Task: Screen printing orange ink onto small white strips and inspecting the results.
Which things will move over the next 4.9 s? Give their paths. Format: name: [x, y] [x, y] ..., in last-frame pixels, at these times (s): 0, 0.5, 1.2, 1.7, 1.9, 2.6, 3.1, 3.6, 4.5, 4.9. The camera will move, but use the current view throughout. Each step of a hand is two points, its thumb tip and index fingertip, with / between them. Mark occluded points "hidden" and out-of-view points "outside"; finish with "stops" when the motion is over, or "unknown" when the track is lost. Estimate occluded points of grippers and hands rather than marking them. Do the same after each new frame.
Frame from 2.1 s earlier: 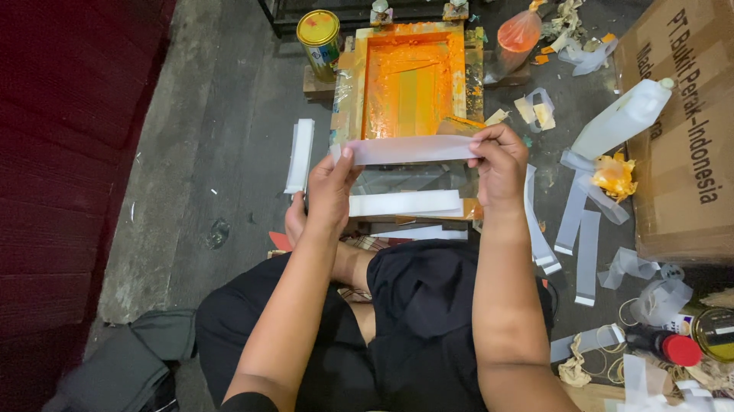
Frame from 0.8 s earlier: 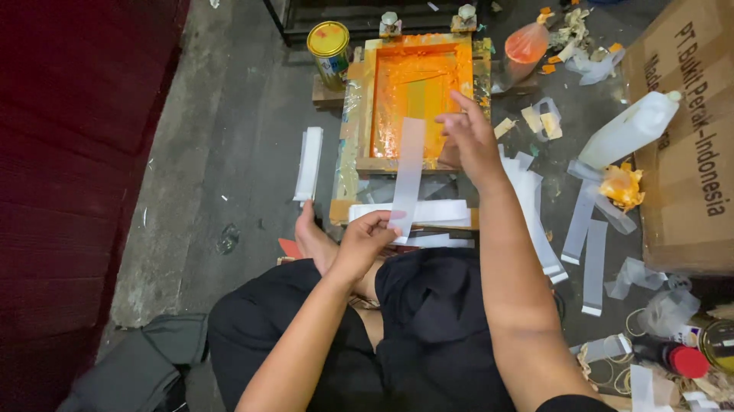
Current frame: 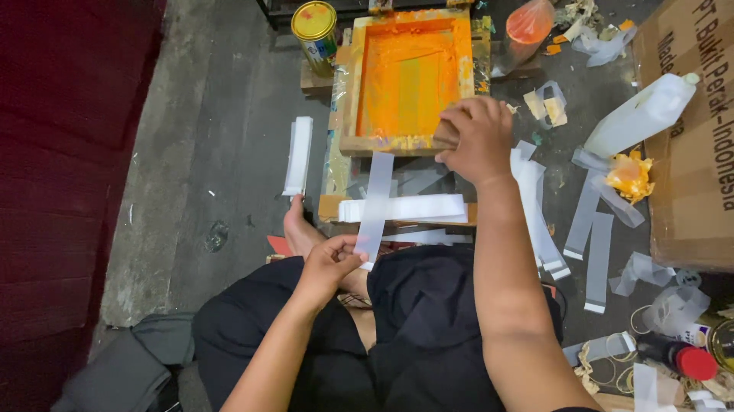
translucent white strip: [375, 209] [404, 156] [407, 131] [401, 164] stops
wooden printing screen with orange ink: [408, 80] [407, 50] [407, 49] [403, 54] [404, 66] [409, 90] stops
wooden squeegee: [451, 132] [476, 43] [461, 14] [447, 49] [446, 88] [430, 149] [408, 153] [366, 149] [314, 133] [276, 174]
left hand: [370, 255]/[370, 239] [396, 187]/[389, 166] [406, 159]/[400, 144] [397, 172]/[385, 151] [367, 180]/[339, 148] [378, 207]/[345, 165] [371, 235]/[345, 165] [356, 236]/[346, 165] [365, 229]/[351, 165] [354, 227]/[347, 162]
right hand: [446, 152]/[443, 118] [445, 97]/[458, 61] [445, 100]/[463, 56] [444, 111]/[458, 69] [440, 135]/[451, 85] [438, 170]/[440, 109] [448, 163]/[438, 132] [437, 145]/[438, 139] [401, 124]/[394, 116] [391, 142]/[389, 152]

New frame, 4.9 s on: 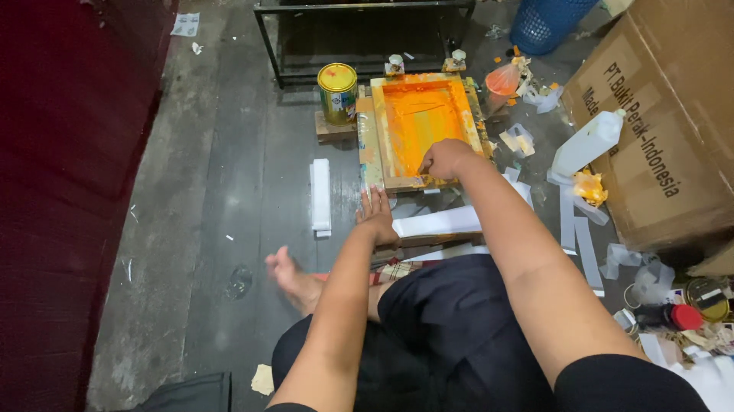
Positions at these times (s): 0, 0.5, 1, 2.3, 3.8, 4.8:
wooden squeegee: [430, 166] [439, 118] [430, 127] [429, 129] [431, 137] [435, 114]
left hand: [397, 248]/[381, 192] [406, 248]/[383, 190] [415, 246]/[383, 189] stops
right hand: [436, 165]/[436, 173] [441, 131]/[437, 131] [429, 137]/[418, 123] [435, 140]/[418, 124] [440, 149]/[423, 138] [440, 126]/[430, 106]

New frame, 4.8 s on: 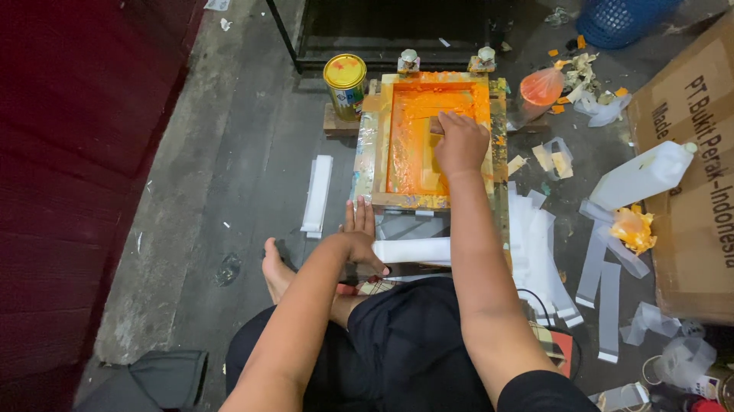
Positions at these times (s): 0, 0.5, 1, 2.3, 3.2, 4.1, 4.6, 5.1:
wooden squeegee: [444, 125] [434, 157] [437, 145] [429, 180] [432, 146] [429, 175] [429, 182] [437, 127]
right hand: [447, 140]/[440, 116] [441, 166]/[428, 159] [443, 155]/[432, 152] [429, 185]/[428, 181] [444, 159]/[425, 139] [441, 185]/[435, 185] [439, 192]/[435, 190] [444, 138]/[427, 121]

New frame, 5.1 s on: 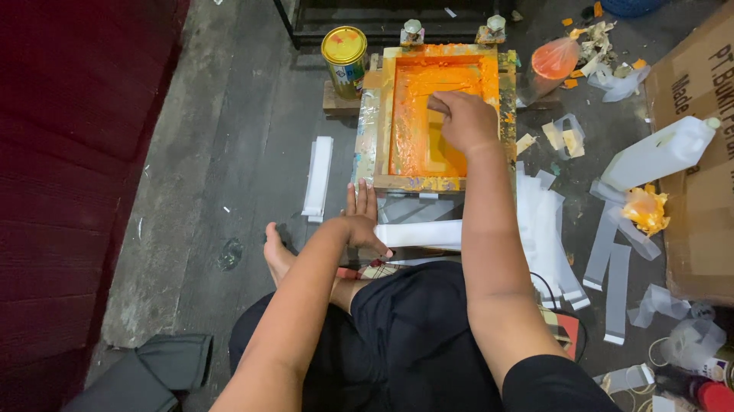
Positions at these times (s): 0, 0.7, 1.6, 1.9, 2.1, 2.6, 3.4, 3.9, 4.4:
wooden squeegee: [443, 104] [433, 127] [433, 143] [439, 106] [435, 127] [428, 161] [432, 136] [428, 150] [434, 127]
right hand: [450, 116]/[431, 98] [446, 139]/[422, 119] [444, 148]/[425, 143] [445, 124]/[430, 95] [442, 140]/[426, 115] [439, 170]/[435, 170] [444, 147]/[429, 130] [441, 153]/[428, 154] [443, 139]/[428, 120]

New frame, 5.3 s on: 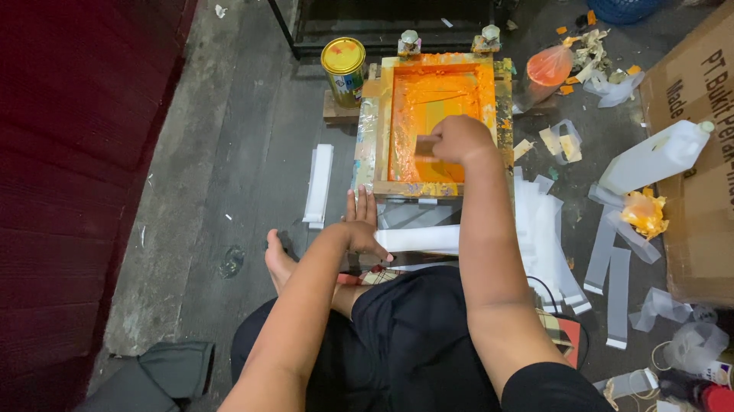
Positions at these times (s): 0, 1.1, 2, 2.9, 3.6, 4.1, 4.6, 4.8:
wooden squeegee: [431, 147] [428, 170] [430, 153] [483, 161] [476, 173] [469, 176] stops
right hand: [443, 147]/[438, 154] [436, 180]/[432, 173] [438, 163]/[424, 154] [493, 179]/[482, 149] [465, 199]/[466, 158] [458, 202]/[456, 157] stops

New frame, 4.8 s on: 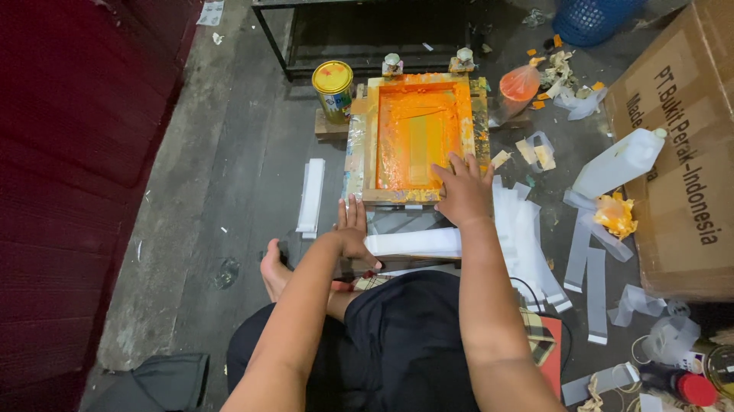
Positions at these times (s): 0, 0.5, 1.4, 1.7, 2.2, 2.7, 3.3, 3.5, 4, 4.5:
translucent white strip: [413, 207] [413, 207] [417, 172] [413, 183] [400, 223] [390, 208] [402, 213] [408, 211] [378, 209] [385, 209]
wooden printing screen with orange ink: [419, 137] [420, 124] [425, 104] [424, 109] [427, 129] [425, 141] [433, 145] stops
wooden squeegee: [448, 183] [462, 161] [476, 123] [478, 130] [468, 168] [465, 181] [487, 187] stops
left hand: [385, 271]/[360, 201] [396, 245]/[361, 202] [413, 215]/[422, 191] [403, 219]/[414, 207] [343, 247]/[354, 233] [334, 219]/[338, 202] [354, 221]/[351, 207] [348, 222]/[344, 206] [320, 221]/[314, 207] [323, 222]/[319, 218]
right hand: [437, 204]/[433, 168] [441, 183]/[448, 152] [445, 155]/[472, 121] [443, 163]/[468, 128] [443, 193]/[454, 148] [437, 200]/[448, 159] [378, 214]/[379, 207] [389, 206]/[388, 196] [434, 185]/[432, 179] [444, 194]/[438, 183]

